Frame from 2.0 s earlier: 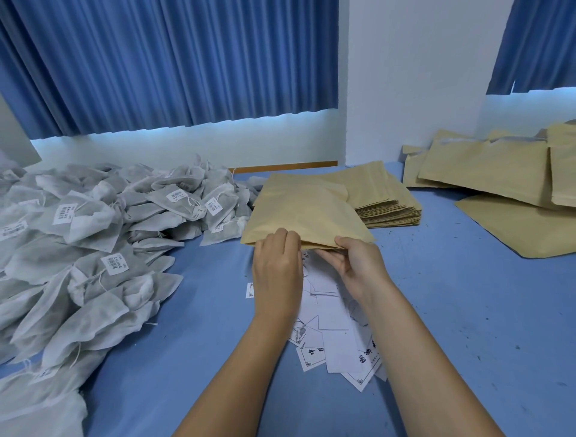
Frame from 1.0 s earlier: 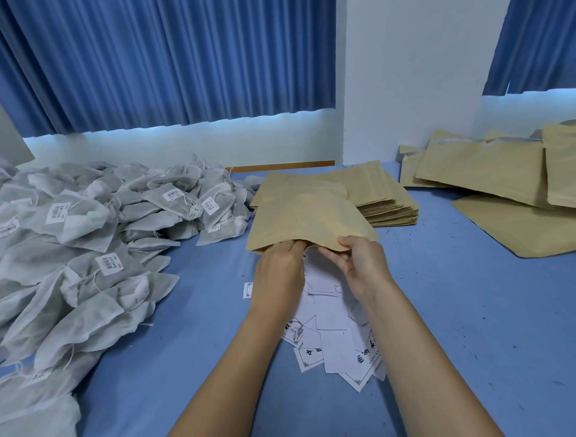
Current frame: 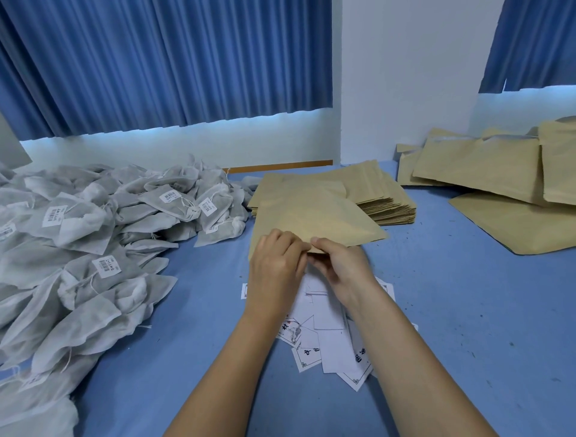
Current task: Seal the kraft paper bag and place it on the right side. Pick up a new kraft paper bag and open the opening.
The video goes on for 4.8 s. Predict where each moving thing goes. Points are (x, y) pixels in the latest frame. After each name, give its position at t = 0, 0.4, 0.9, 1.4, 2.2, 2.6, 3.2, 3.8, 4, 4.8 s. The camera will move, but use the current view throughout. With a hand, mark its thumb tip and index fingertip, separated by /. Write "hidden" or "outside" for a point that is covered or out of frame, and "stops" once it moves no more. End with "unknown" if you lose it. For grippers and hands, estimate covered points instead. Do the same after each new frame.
kraft paper bag: (313, 219) (319, 221) (318, 226) (321, 224) (311, 226) (326, 219) (470, 187) (500, 128) stops
kraft paper bag: (347, 180) (347, 180) (347, 180) (347, 180) (347, 180) (347, 180) (347, 180) (347, 180) (347, 180) (331, 184)
left hand: (300, 244)/(302, 247) (295, 238)/(304, 254) (296, 250)/(296, 253) (287, 248)/(291, 251) (267, 248)/(281, 249) (286, 245)/(295, 243) (488, 216)/(492, 204) (477, 229)/(478, 221) (399, 220)/(390, 205) (355, 226)/(356, 214)
right hand: (310, 242)/(311, 236) (318, 239)/(321, 227) (302, 252)/(308, 243) (300, 251)/(303, 241) (354, 237)/(346, 242) (408, 233)/(385, 229) outside (493, 261)/(483, 257) (445, 265)/(426, 263) (438, 262)/(423, 265)

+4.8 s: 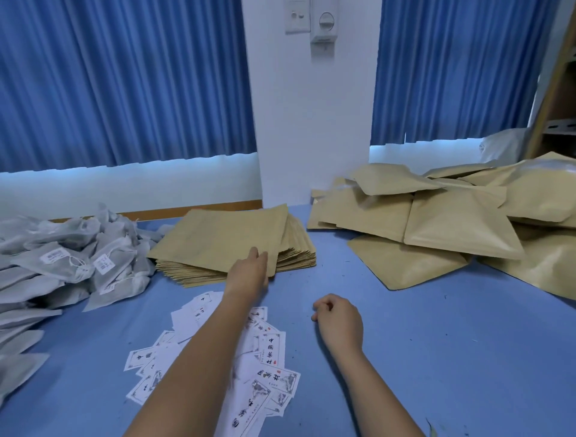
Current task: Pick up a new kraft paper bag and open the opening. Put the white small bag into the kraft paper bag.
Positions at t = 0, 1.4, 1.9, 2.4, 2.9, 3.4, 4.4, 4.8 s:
kraft paper bag: (225, 238) (139, 285) (141, 283) (120, 274) (129, 292) (129, 296) (144, 290) (138, 293)
left hand: (258, 274)/(259, 262) (152, 327)/(152, 331) (109, 315)/(113, 311) (91, 290)/(114, 254) (14, 336)/outside outside outside (39, 342)/(16, 330)
right hand: (325, 305)/(313, 309) (157, 337)/(144, 326) (179, 332)/(165, 322) (203, 318)/(177, 302) (204, 307)/(192, 304) (197, 315)/(189, 310) (201, 322)/(195, 309) (197, 315)/(189, 312)

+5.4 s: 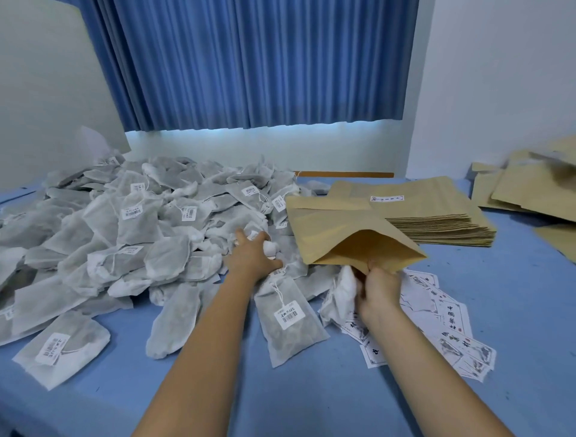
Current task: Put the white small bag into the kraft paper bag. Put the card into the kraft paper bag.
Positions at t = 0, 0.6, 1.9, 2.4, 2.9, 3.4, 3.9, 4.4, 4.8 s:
kraft paper bag: (347, 232) (386, 217) (366, 220) (394, 222) (394, 224) (391, 220) (387, 213) (349, 213) (386, 213)
bunch of white sachets: (258, 239) (279, 213) (373, 217) (399, 222) (398, 224) (391, 222) hidden hidden hidden
bunch of white sachets: (306, 305) (306, 305) (306, 305) (350, 255) (310, 284) (323, 255) (407, 251) (319, 221) (382, 220)
left hand: (281, 262)/(266, 240) (302, 212)/(290, 199) (392, 250)/(383, 249) (351, 264)/(346, 250) (324, 289)/(305, 273) (332, 267)/(319, 249) (414, 261)/(396, 246) (354, 226)/(347, 215) (399, 265)/(412, 264)
right hand: (367, 263)/(366, 256) (387, 244)/(379, 246) (383, 261)/(386, 240) (406, 254)/(411, 236) (402, 257)/(408, 242) (401, 258)/(404, 248) (398, 257)/(396, 247) (360, 269)/(357, 247) (399, 246)/(401, 230)

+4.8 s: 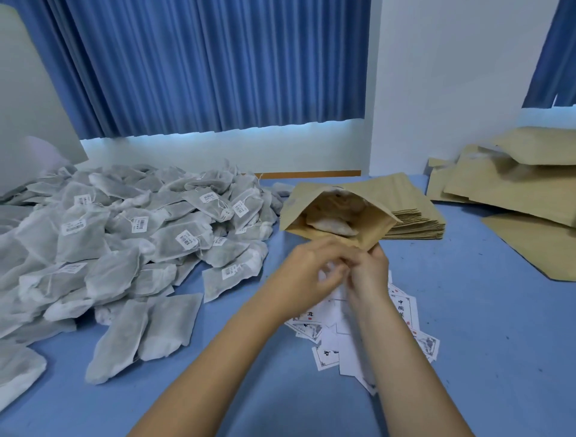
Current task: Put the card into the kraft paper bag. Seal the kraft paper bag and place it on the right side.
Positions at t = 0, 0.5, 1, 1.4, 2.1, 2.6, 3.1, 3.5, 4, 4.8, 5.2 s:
kraft paper bag: (335, 214) (343, 218) (335, 217) (327, 213) (338, 220) (339, 230) (340, 232) (341, 232) (343, 231) (351, 232) (361, 231)
white printed card: (326, 313) (325, 311) (348, 233) hidden hidden hidden hidden hidden hidden hidden hidden
left hand: (342, 266)/(355, 263) (320, 318)/(322, 304) (335, 224)/(337, 236) (332, 229)/(326, 239) (342, 247)/(336, 283) (332, 242)/(318, 240) (334, 245)/(327, 251) (337, 245)/(327, 247) (338, 243)/(325, 241) (340, 248)/(324, 242) (338, 252)/(333, 253)
right hand: (348, 246)/(349, 229) (352, 250)/(355, 234) (336, 247)/(339, 235) (331, 259)/(335, 238) (363, 227)/(352, 219) (393, 246)/(396, 257) (392, 253)/(398, 260) (382, 254)/(389, 264) (366, 251)/(370, 251) (351, 255)/(359, 251) (353, 256)/(362, 253)

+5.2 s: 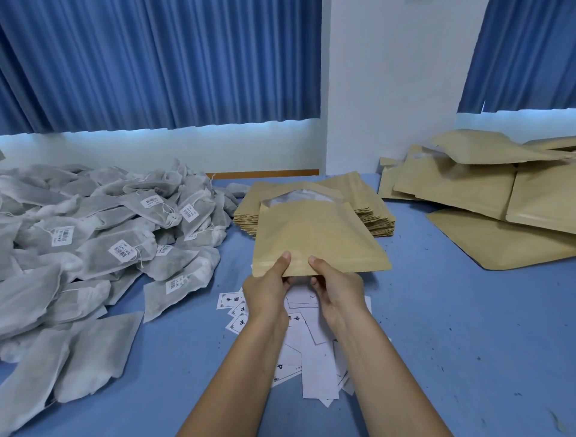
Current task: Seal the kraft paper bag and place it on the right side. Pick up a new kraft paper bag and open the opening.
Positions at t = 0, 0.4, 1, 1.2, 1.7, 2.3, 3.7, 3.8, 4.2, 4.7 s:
kraft paper bag: (313, 232) (319, 231) (297, 231) (296, 232) (446, 205) outside (503, 106) stops
kraft paper bag with white label: (335, 185) (335, 185) (335, 185) (335, 185) (335, 185) (335, 185) (316, 183) (313, 184) (311, 199) (307, 196)
left hand: (291, 256)/(287, 257) (278, 248)/(286, 260) (248, 244)/(258, 255) (251, 251)/(257, 264) (345, 235)/(349, 225) (567, 163)/(515, 152) (321, 238)/(320, 238) (315, 233)/(318, 234) (310, 241)/(309, 235) (288, 231)/(292, 224)
right hand: (306, 259)/(315, 255) (303, 260)/(311, 254) (338, 255)/(338, 254) (355, 271)/(341, 265) (489, 280)/(466, 249) outside (329, 234)/(319, 228) (328, 233)/(313, 229) (327, 240)/(313, 237) (324, 236)/(320, 237)

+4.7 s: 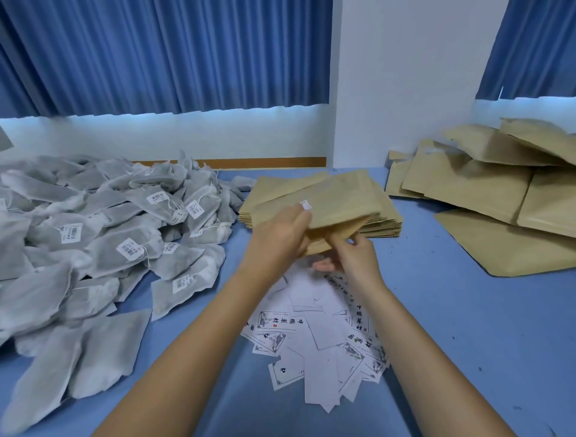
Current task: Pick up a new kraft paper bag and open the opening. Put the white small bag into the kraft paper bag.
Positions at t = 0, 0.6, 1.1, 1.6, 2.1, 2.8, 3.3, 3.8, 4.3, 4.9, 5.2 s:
kraft paper bag with white label: (315, 209) (306, 196) (333, 213) (333, 216) (342, 207) (329, 200) (282, 220) (295, 226) (295, 228) (304, 218) (327, 208)
bunch of white sachets: (186, 282) (186, 282) (201, 277) (207, 261) (318, 255) (310, 246) (304, 238) (299, 231) (301, 237) (311, 227) (319, 216)
bunch of white sachets: (126, 250) (126, 250) (126, 250) (126, 250) (126, 250) (126, 250) (126, 250) (121, 263) (213, 245) (230, 249) (252, 245)
left hand: (294, 236)/(298, 230) (277, 211)/(305, 192) (244, 277)/(232, 259) (222, 266)/(221, 251) (311, 245)/(325, 241) (308, 252)/(311, 244) (299, 225)/(289, 220) (187, 253)/(178, 248) (235, 255)/(220, 231) (247, 257)/(225, 238) (285, 257)/(271, 216)
right hand: (330, 239)/(326, 240) (354, 246)/(341, 224) (360, 249)/(354, 238) (353, 246)/(345, 241) (349, 243)/(346, 244) (337, 240)/(333, 229) (306, 266)/(294, 257) (317, 251)/(312, 245) (319, 254)/(313, 249) (330, 243)/(325, 239) (340, 237)/(339, 232)

